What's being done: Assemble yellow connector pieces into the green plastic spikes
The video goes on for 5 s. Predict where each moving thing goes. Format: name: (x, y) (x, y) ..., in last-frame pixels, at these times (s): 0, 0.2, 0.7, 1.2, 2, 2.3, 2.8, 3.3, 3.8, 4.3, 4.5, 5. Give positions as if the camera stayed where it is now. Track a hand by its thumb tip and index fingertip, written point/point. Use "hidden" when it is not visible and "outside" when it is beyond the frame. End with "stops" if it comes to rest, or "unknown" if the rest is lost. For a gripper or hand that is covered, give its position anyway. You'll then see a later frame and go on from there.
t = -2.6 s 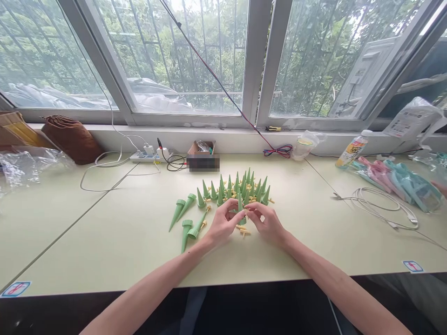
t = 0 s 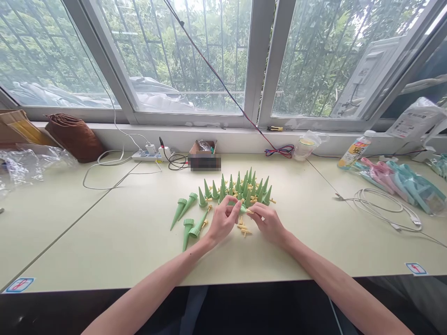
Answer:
green plastic spike: (242, 209) (243, 210) (247, 217) (245, 216) (244, 214) (245, 213) (243, 212) (243, 209) (244, 213) stops
left hand: (241, 202)/(239, 206) (243, 203)/(242, 205) (247, 212)/(246, 205) (245, 216)/(248, 208) (244, 215)/(250, 209) (243, 215)/(252, 208) (244, 220)/(249, 206) (238, 201)/(237, 204) (244, 204)/(244, 206) (245, 208)/(244, 207) (246, 210)/(244, 207) (248, 215)/(246, 207)

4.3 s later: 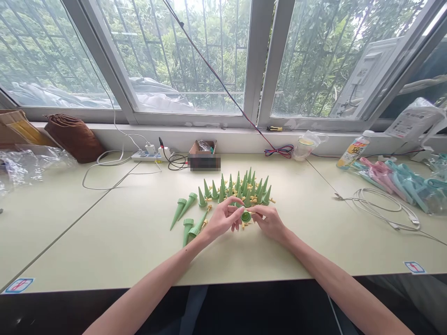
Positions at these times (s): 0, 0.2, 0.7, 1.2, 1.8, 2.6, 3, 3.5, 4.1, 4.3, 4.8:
left hand: (245, 208)/(244, 207) (246, 210)/(244, 206) (247, 214)/(246, 207) (248, 220)/(248, 204) (248, 219)/(244, 201) (247, 217)/(249, 210) (243, 215)/(251, 210) (243, 210)/(241, 208) (245, 207)/(240, 227) (247, 211)/(242, 226) (249, 217)/(241, 224)

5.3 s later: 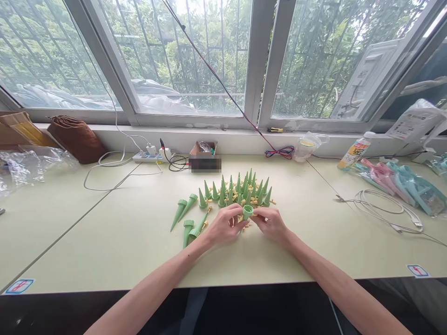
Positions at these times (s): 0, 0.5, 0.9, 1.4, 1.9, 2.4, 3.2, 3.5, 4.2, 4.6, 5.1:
green plastic spike: (247, 214) (247, 214) (246, 209) (245, 212) (248, 217) (246, 215) (245, 216) (246, 217) (246, 218) (243, 208) (244, 205)
left hand: (248, 222)/(248, 222) (244, 218)/(248, 218) (243, 216)/(242, 211) (240, 205)/(239, 232) (247, 212)/(247, 230) (250, 220)/(245, 230) (248, 231)/(245, 222) (244, 225)/(247, 218) (245, 221)/(251, 215) (244, 215)/(246, 209) (246, 211)/(243, 203)
right hand: (251, 215)/(250, 222) (250, 216)/(248, 221) (251, 215)/(254, 223) (249, 216)/(251, 225) (252, 215)/(246, 219) (252, 215)/(246, 216) (253, 217)/(247, 220) (256, 220)/(256, 227) (254, 220)/(260, 227) (249, 213)/(246, 214) (252, 209)/(248, 213)

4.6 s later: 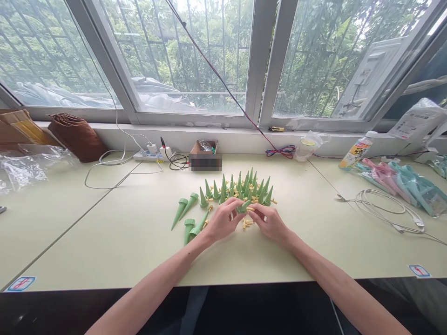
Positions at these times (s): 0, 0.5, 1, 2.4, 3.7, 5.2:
left hand: (245, 214)/(246, 208) (247, 210)/(243, 202) (244, 204)/(238, 230) (247, 216)/(242, 215) (247, 210)/(244, 203) (248, 219)/(241, 222)
right hand: (250, 213)/(246, 213) (253, 209)/(249, 212) (252, 212)/(247, 214) (251, 212)/(255, 223) (255, 207)/(257, 218) (253, 212)/(261, 223)

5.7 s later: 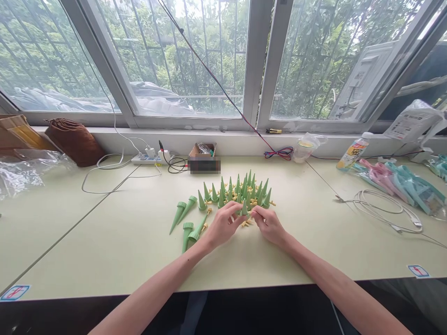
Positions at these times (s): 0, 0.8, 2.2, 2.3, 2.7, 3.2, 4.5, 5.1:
green plastic spike: (244, 211) (243, 215) (245, 219) (245, 219) (245, 215) (244, 214) (240, 217) (235, 227)
left hand: (247, 216)/(246, 214) (243, 206)/(245, 233) (249, 221)/(238, 232) (249, 221)/(242, 231) (248, 217)/(239, 228) (248, 212)/(248, 224) (242, 220)/(233, 230) (241, 215)/(235, 224)
right hand: (253, 212)/(257, 222) (252, 214)/(256, 224) (251, 213)/(259, 225) (252, 213)/(259, 225) (251, 212)/(257, 225) (253, 213)/(250, 226) (251, 216)/(248, 219) (249, 220)/(250, 223)

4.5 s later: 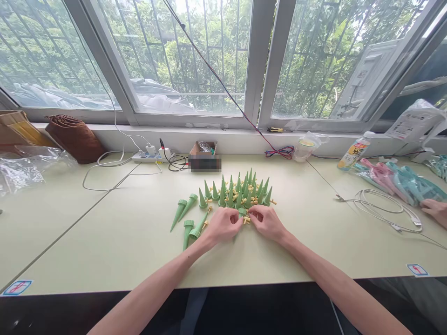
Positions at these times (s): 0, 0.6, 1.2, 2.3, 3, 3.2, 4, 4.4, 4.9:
green plastic spike: (240, 215) (235, 225) (239, 223) (242, 219) (237, 214) stops
left hand: (242, 218)/(233, 228) (241, 213)/(235, 222) (242, 222)/(239, 212) (250, 219)/(239, 214) (245, 215)/(241, 206) (246, 214)/(241, 205) (248, 212)/(243, 202) stops
right hand: (251, 214)/(248, 217) (250, 218)/(250, 221) (251, 210)/(249, 212) (254, 209)/(254, 211) (254, 207)/(252, 209) (253, 207)/(252, 209) (252, 210)/(251, 213) stops

